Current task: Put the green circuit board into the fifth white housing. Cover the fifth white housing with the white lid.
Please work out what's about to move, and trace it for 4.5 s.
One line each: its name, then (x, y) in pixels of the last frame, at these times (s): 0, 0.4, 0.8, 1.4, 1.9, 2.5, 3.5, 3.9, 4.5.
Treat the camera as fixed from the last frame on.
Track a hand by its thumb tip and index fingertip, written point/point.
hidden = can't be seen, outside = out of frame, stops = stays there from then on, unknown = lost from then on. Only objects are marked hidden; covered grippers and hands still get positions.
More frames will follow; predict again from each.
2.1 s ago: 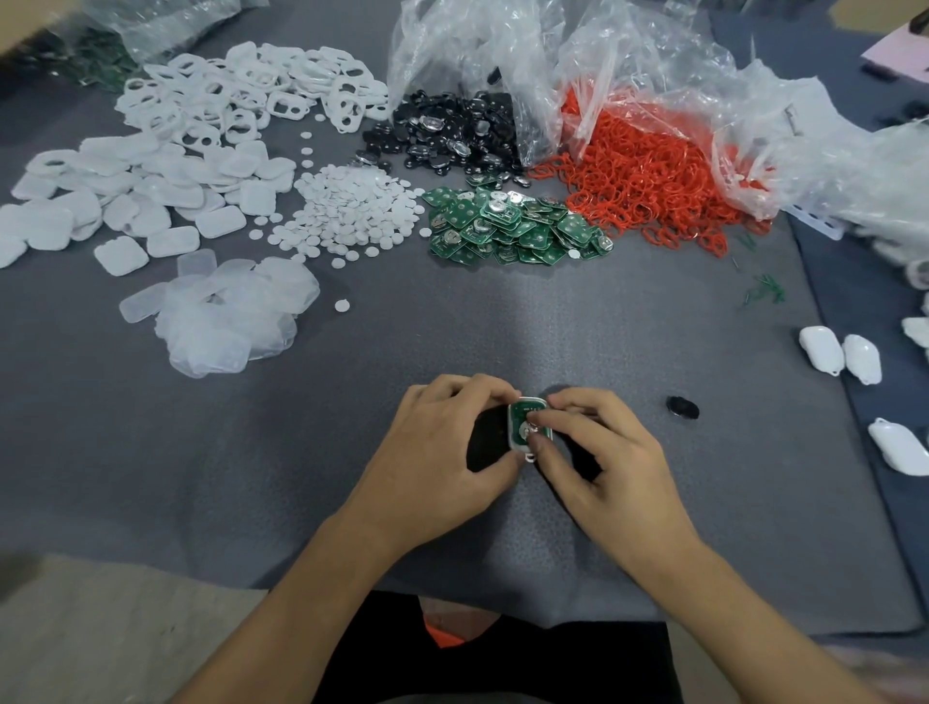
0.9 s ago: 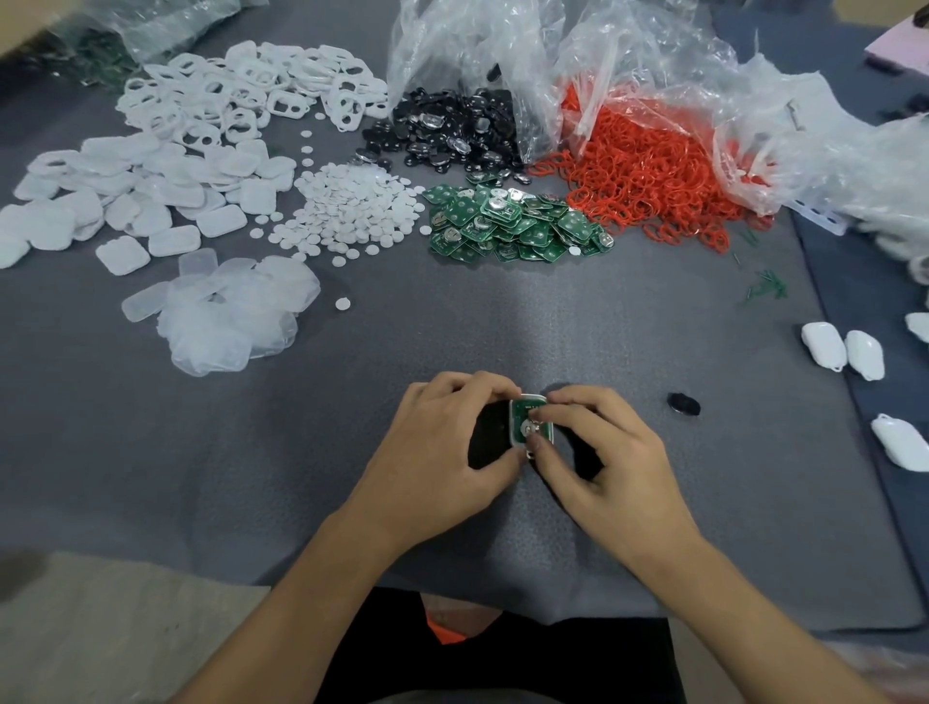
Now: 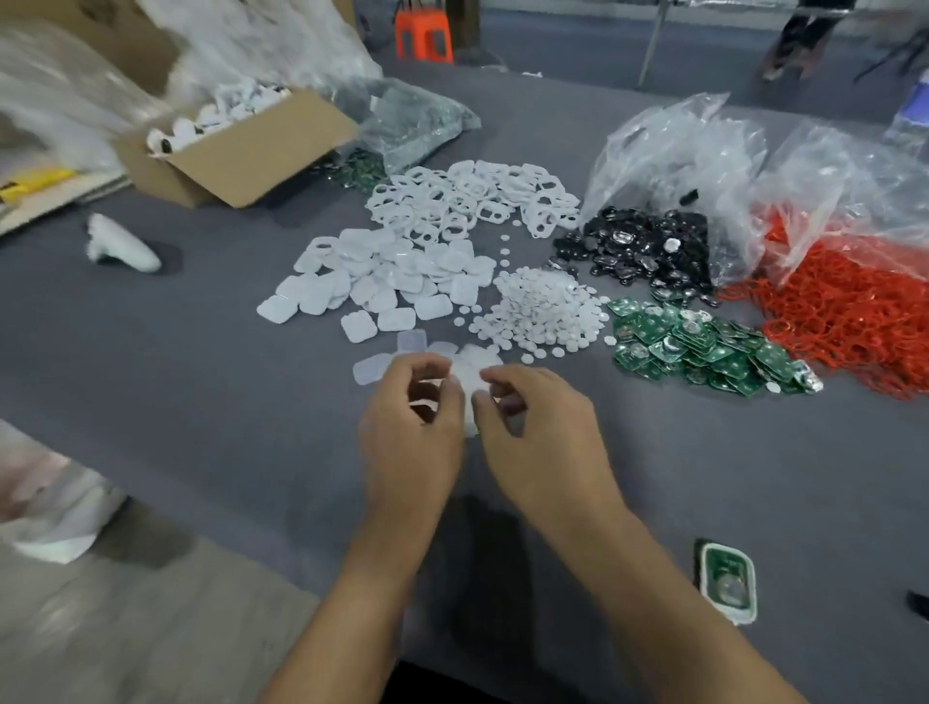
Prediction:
white plastic lid: (359, 327) (360, 318) (362, 309) (579, 423) (735, 525) (760, 574) outside (834, 630) (827, 638)
left hand: (450, 377)/(453, 365) (343, 311)/(352, 314) (339, 301)/(352, 295) (561, 414)/(564, 389) (721, 529)/(713, 520) (727, 602)/(765, 556) outside/(752, 644) (748, 602)/(726, 559) (751, 598)/(736, 575)
right hand: (480, 394)/(476, 370) (375, 322)/(367, 318) (370, 316)/(356, 302) (567, 451)/(577, 395) (744, 546)/(752, 537) (747, 625)/(791, 549) outside (826, 674)/(821, 588) (820, 671)/(818, 596)

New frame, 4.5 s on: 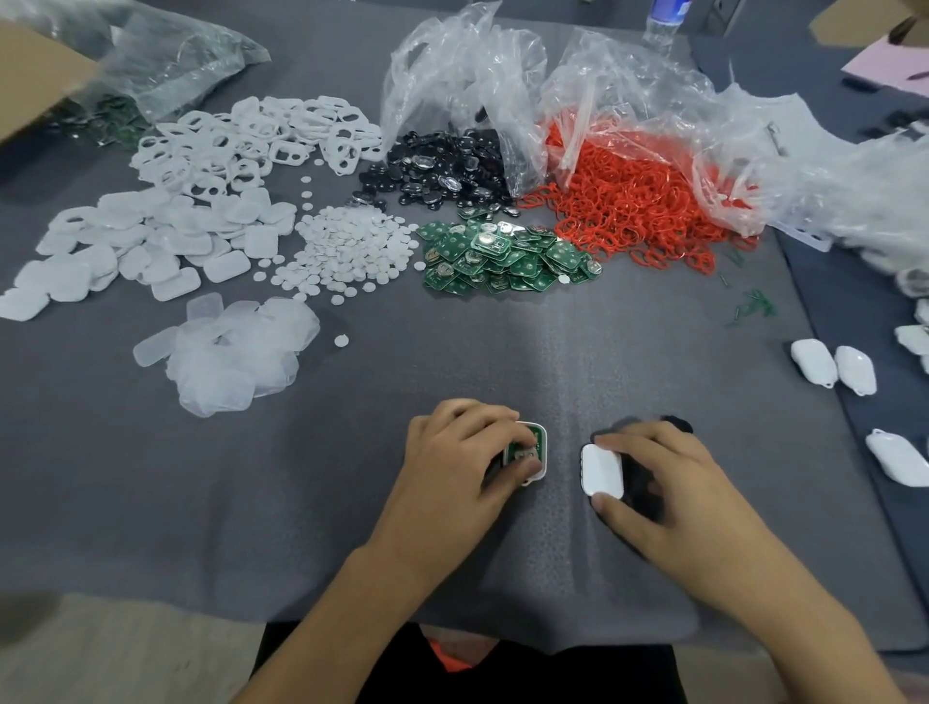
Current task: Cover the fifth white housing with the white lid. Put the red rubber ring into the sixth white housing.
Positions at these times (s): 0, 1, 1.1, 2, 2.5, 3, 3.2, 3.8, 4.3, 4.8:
white plastic housing with loop: (528, 451) (519, 453) (517, 453) (521, 444) (518, 448) (547, 456) (546, 460) (617, 475) (778, 413) (803, 346)
green circuit board: (531, 447) (516, 448) (510, 449) hidden hidden hidden hidden hidden hidden hidden
white plastic lid: (602, 472) (545, 451) (532, 453) (520, 440) (516, 442) (547, 447) (546, 452) (619, 471) (782, 410) (806, 343)
left hand: (537, 459)/(530, 445) (524, 493)/(501, 369) (512, 485)/(493, 365) (513, 460)/(518, 416) (512, 450)/(510, 422) (546, 467)/(545, 431) (549, 469)/(545, 442) (606, 483)/(616, 442) (761, 419)/(743, 378) (773, 361)/(788, 349)
right hand: (596, 498)/(593, 442) (536, 484)/(538, 427) (525, 488)/(523, 431) (514, 464)/(517, 440) (513, 452)/(520, 442) (550, 455)/(547, 420) (551, 457)/(550, 426) (614, 500)/(618, 452) (788, 431)/(798, 414) (815, 354)/(824, 344)

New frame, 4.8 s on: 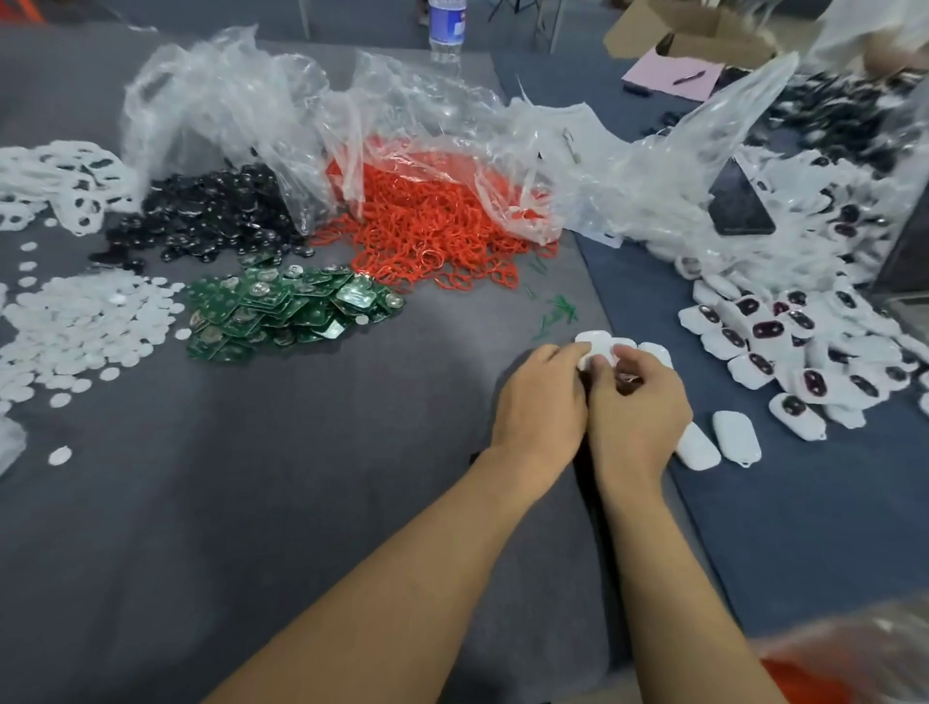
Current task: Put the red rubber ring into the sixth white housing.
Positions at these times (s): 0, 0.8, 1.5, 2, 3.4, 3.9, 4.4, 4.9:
white plastic housing with loop: hidden hidden hidden (23, 193) (313, 512) stops
red rubber ring: hidden hidden hidden hidden hidden hidden (456, 259) (314, 391)
left hand: (571, 369)/(586, 353) (57, 490)/(65, 391) (46, 213)/(61, 219) (8, 185)/outside (291, 498)/(296, 472) (434, 322)/(448, 298) (442, 263)/(452, 260) (303, 395)/(298, 390)
right hand: (604, 356)/(612, 343) (110, 462)/(61, 432) (81, 199)/(83, 208) (52, 186)/(9, 154) (324, 501)/(281, 468) (462, 296)/(460, 278) (466, 268)/(456, 264) (320, 405)/(314, 399)

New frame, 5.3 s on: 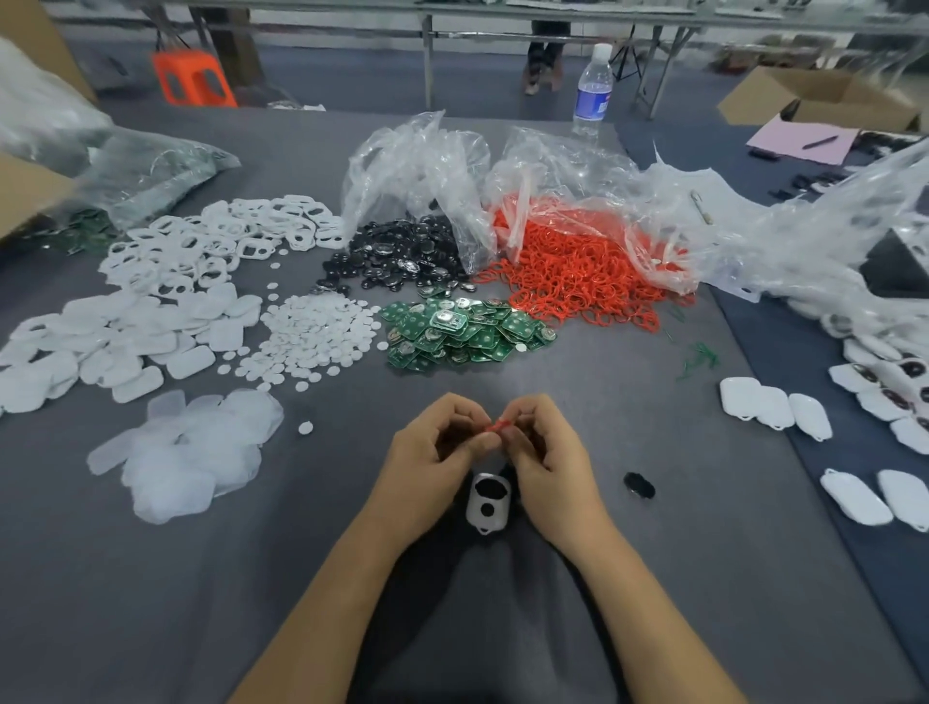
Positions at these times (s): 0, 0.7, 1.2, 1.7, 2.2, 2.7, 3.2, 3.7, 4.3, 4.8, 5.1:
red rubber ring: (498, 427) (492, 427) (510, 417) (506, 433) (502, 468) (495, 467) (503, 466) (488, 485) (490, 484) hidden hidden
left hand: (493, 435)/(488, 423) (484, 425)/(481, 400) (501, 424)/(494, 406) (486, 441)/(495, 437) (493, 467)/(493, 466) (487, 461)/(489, 468) (503, 514)/(499, 433) (505, 540)/(484, 429) (502, 542)/(486, 444) (502, 541)/(490, 465) (503, 534)/(495, 472)
right hand: (505, 433)/(500, 429) (498, 436)/(487, 404) (507, 431)/(496, 412) (502, 445)/(502, 440) (504, 466)/(505, 472) (490, 488)/(490, 468) (503, 480)/(506, 470) (492, 495)/(490, 487) (485, 490)/(484, 482) (489, 505)/(486, 490) (484, 508)/(494, 487)

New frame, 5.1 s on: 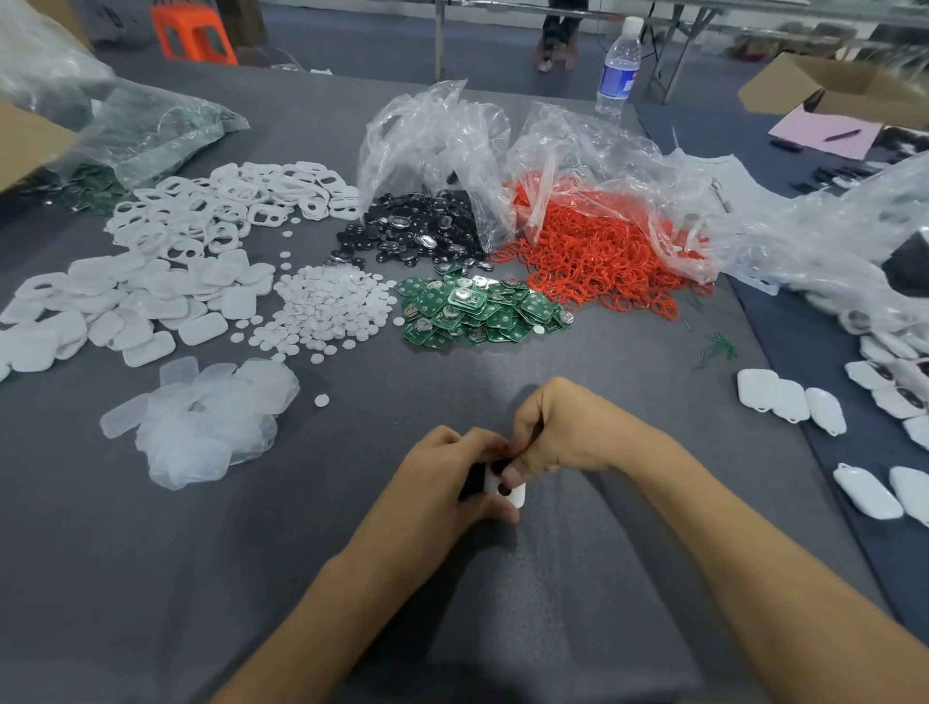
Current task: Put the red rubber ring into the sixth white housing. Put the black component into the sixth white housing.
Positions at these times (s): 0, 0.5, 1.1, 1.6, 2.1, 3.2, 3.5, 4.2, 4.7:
white plastic housing with loop: (505, 486) (511, 493) (510, 466) (504, 489) (509, 487) (495, 486) (490, 486) (498, 482) (498, 476)
black oval component: (658, 472) (658, 472) (658, 472) (658, 472) (636, 448) (507, 466) (496, 467) (505, 469) (505, 465)
left hand: (521, 513)/(514, 452) (508, 512)/(493, 467) (496, 464)/(511, 463) (504, 465)/(476, 492) (540, 517)/(504, 453) (515, 492)/(482, 497) (502, 498)/(477, 498) (530, 515)/(494, 488) (488, 464)/(495, 460)
right hand: (502, 487)/(514, 467) (510, 474)/(502, 477) (525, 448)/(527, 430) (525, 469)/(508, 444) (631, 461)/(627, 450) (511, 478)/(497, 462) (505, 468)/(494, 457) (505, 471)/(502, 455) (510, 465)/(495, 449)

